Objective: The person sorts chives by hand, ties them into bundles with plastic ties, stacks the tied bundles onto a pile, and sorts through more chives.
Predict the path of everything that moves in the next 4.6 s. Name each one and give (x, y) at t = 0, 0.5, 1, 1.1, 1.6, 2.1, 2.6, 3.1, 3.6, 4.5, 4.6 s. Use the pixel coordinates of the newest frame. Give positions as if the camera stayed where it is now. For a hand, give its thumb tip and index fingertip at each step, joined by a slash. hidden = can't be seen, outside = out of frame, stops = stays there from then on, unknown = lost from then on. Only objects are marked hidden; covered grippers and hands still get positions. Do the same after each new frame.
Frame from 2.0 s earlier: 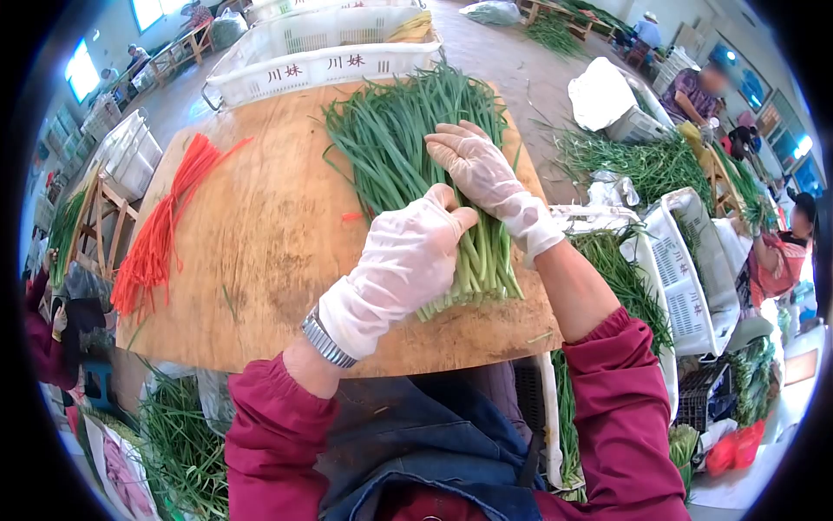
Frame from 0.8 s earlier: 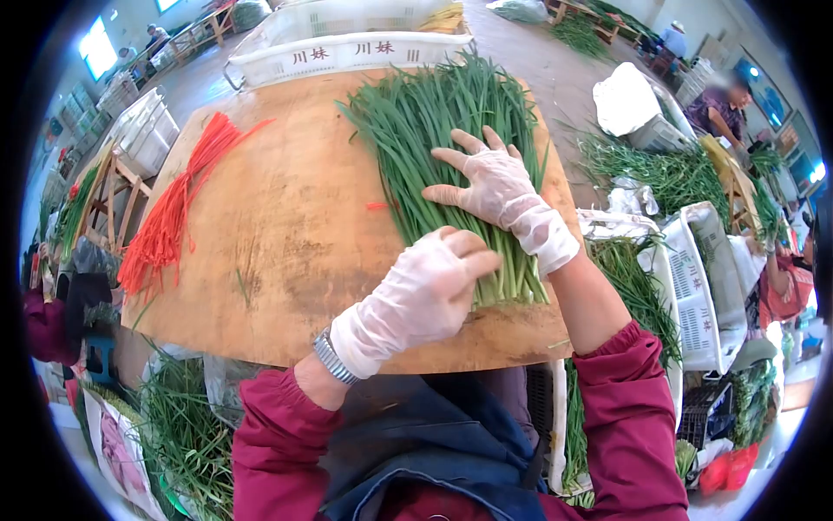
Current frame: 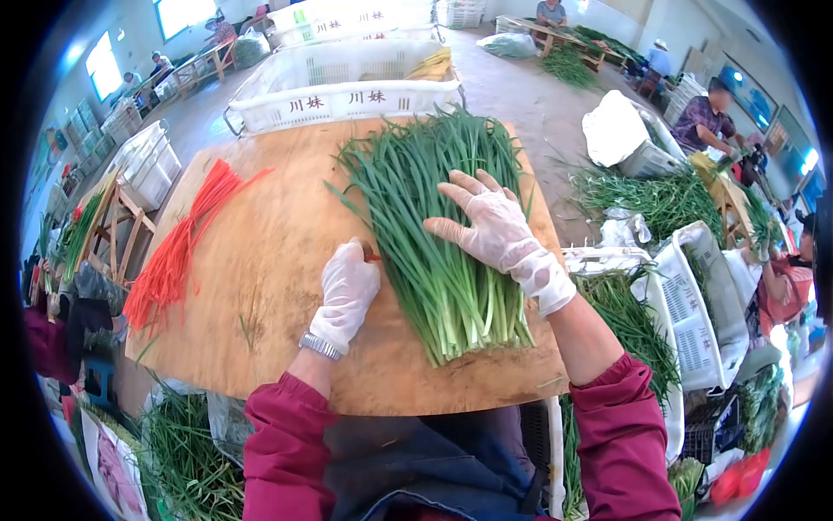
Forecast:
bunch of green chives: (445, 228) (445, 228) (445, 228) (445, 228) (445, 228) (445, 228) (445, 228) (427, 225) (441, 227) (444, 269) (447, 267)
red plastic tie: (374, 257) (385, 253) (384, 251) (384, 252) (547, 245) (544, 241) (552, 243) (463, 221) (456, 249) (362, 313) (359, 313)
left hand: (368, 259)/(367, 256) (381, 253)/(385, 249) (380, 254)/(381, 252) (380, 255)/(381, 252) (380, 257)/(382, 255) (380, 268)/(383, 268) (377, 271)/(377, 283) (393, 230)/(385, 220) (394, 247)/(384, 246) (366, 316)/(372, 321) (366, 313)/(370, 317)
right hand: (430, 229)/(448, 187) (588, 242)/(583, 237) (539, 254)/(536, 245) (546, 261)/(544, 253) (548, 253)/(536, 242) (537, 251)/(531, 253) (540, 252)/(539, 250) (463, 234)/(463, 236) (461, 266)/(465, 266) (379, 314)/(383, 313) (378, 314)/(381, 313)

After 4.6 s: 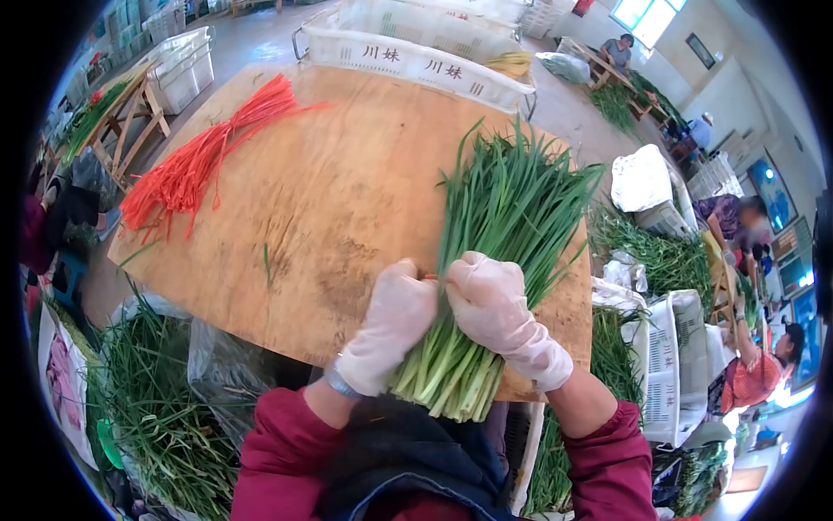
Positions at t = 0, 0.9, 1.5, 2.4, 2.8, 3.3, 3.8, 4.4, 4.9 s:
bunch of green chives: (492, 257) (488, 257) (486, 258) (488, 266) (490, 263) (490, 263) (488, 270) stops
left hand: (430, 279)/(428, 284) (424, 284)/(420, 284) (412, 286)/(408, 282) (414, 275)/(418, 283) (415, 275)/(421, 281) (419, 274)/(418, 277) (409, 275)/(420, 282) (414, 283)/(425, 275) (420, 284)/(432, 279)
right hand: (452, 283)/(458, 283) (434, 282)/(441, 282) (432, 287)/(438, 284) (441, 297)/(443, 291) (439, 298)/(440, 289) (436, 295)/(439, 288) stops

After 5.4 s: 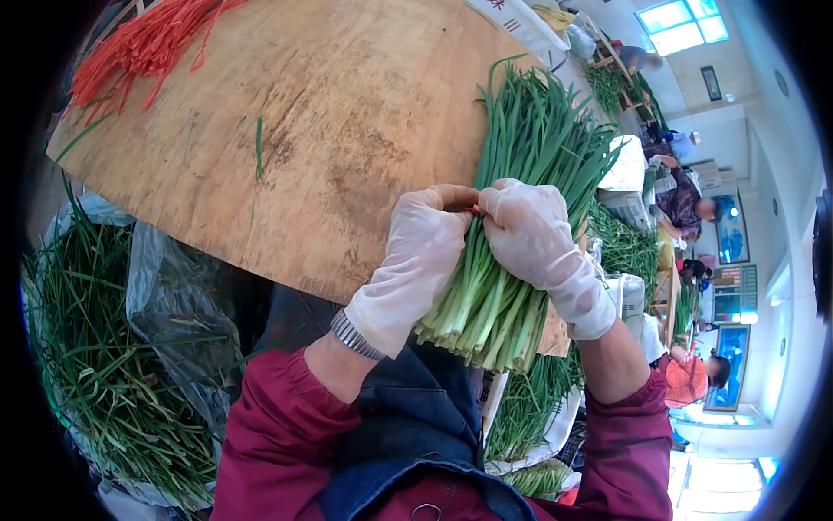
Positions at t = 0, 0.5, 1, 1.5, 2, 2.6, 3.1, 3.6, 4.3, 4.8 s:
bunch of green chives: (517, 206) (522, 205) (539, 208) (551, 214) (577, 221) (532, 168) (771, 186) (726, 151) (661, 135) (427, 133)
red plastic tie: (474, 210) (485, 209) (496, 209) (502, 216) (563, 268) (522, 224) (685, 259) (627, 243) (600, 237) (584, 234)
left hand: (478, 209)/(484, 199) (471, 203)/(467, 196) (473, 195)/(467, 195) (501, 199)/(501, 206) (534, 226)/(540, 230) (470, 175)/(480, 180) (696, 206)/(678, 189) (615, 198)/(611, 195) (596, 214)/(586, 195) (542, 243)/(548, 246)
right hand: (489, 218)/(485, 212) (480, 216)/(481, 211) (520, 217)/(508, 199) (510, 224)/(516, 182) (636, 228)/(628, 208) (563, 125)/(546, 134) (805, 200)/(798, 179) (744, 185)/(743, 171) (657, 181)/(661, 167) (527, 77)/(534, 18)

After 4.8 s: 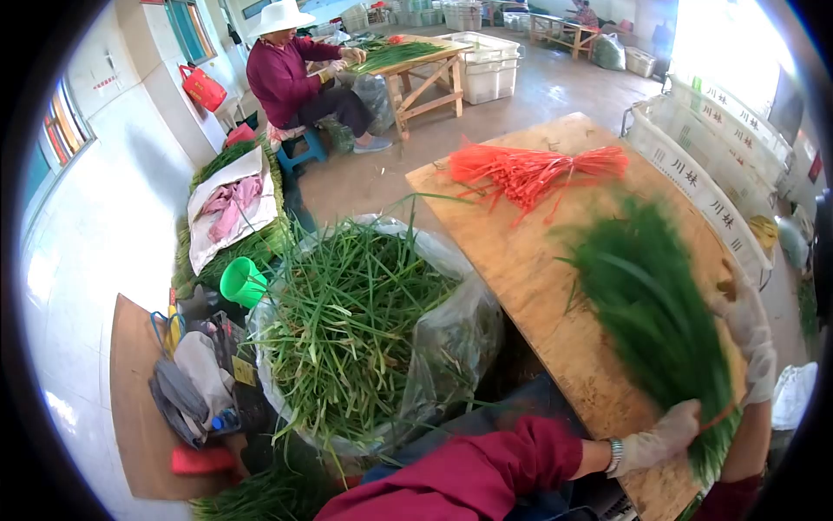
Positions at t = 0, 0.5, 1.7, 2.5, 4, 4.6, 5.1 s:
bunch of green chives: (657, 326) (687, 354) (708, 406) (702, 414) (698, 388) (703, 403) (699, 422)
red plastic tie: (717, 418) (718, 414) hidden hidden (684, 440) hidden hidden
left hand: (690, 418)/(693, 423) (687, 428)/(693, 428) (711, 425)/(712, 427) (689, 436)/(686, 444) (665, 444)/(664, 442) (704, 436)/(695, 441) (702, 435)/(698, 442)
right hand: (711, 302)/(725, 260) (731, 439)/(762, 403) (699, 425)/(727, 411) (666, 437)/(722, 403) (667, 439)/(722, 407) (673, 438)/(726, 405) (687, 434)/(715, 424)

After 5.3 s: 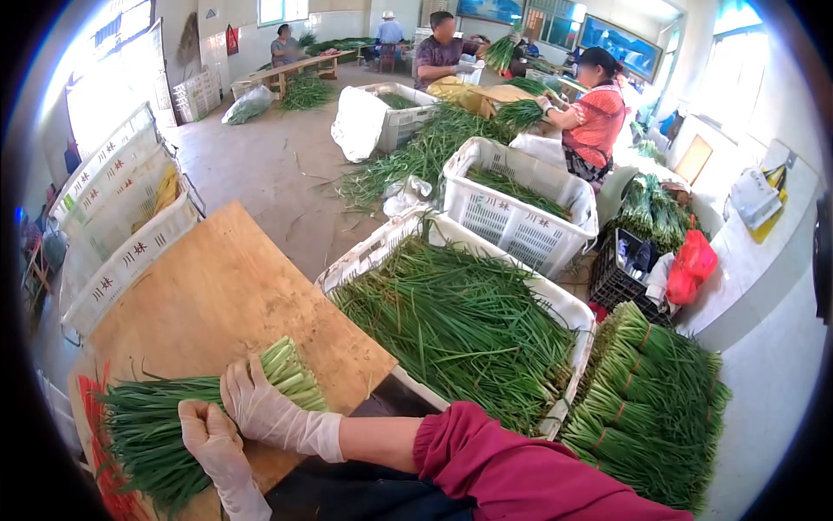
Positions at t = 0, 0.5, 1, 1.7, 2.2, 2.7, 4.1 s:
bunch of green chives: (208, 413) (197, 406) (218, 394) (223, 350) (483, 328) (597, 339) (751, 341)
red plastic tie: hidden (220, 392) (233, 409) (237, 367) (491, 299) (620, 299) (746, 327)
left hand: (211, 403)/(211, 414) (161, 383)/(150, 371) (252, 426)/(214, 355) (300, 403)/(238, 297) (510, 328)/(473, 262) (545, 446)/(537, 404) (451, 414)/(455, 410)
right hand: (237, 404)/(232, 374) (275, 382)/(259, 329) (347, 442)/(336, 423) (324, 412)/(274, 315) (500, 411)/(431, 338) (605, 374)/(585, 341) (738, 360)/(768, 336)

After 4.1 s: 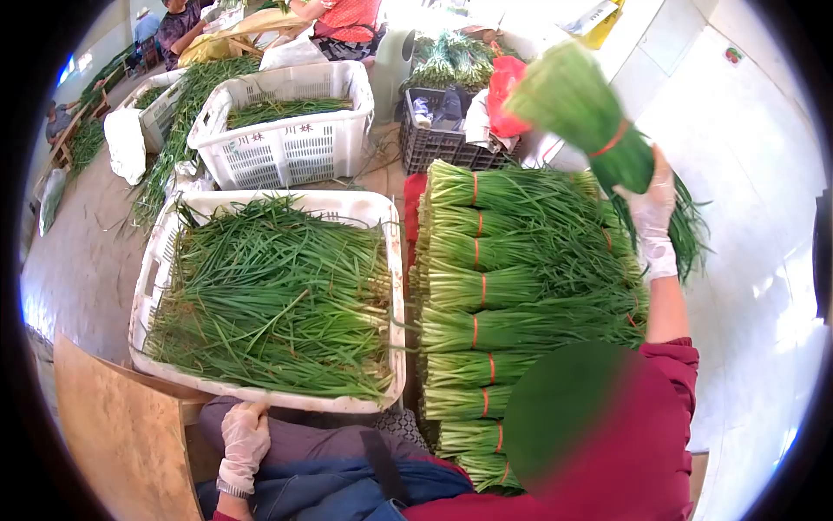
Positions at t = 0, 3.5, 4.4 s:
bunch of green chives: (627, 156) (494, 190) (499, 216)
red plastic tie: (610, 139) hidden (469, 218)
left hand: (264, 416)/(265, 408) outside outside
right hand: (617, 186)/(655, 144) (456, 206)/(468, 178) (398, 302)/(402, 299)

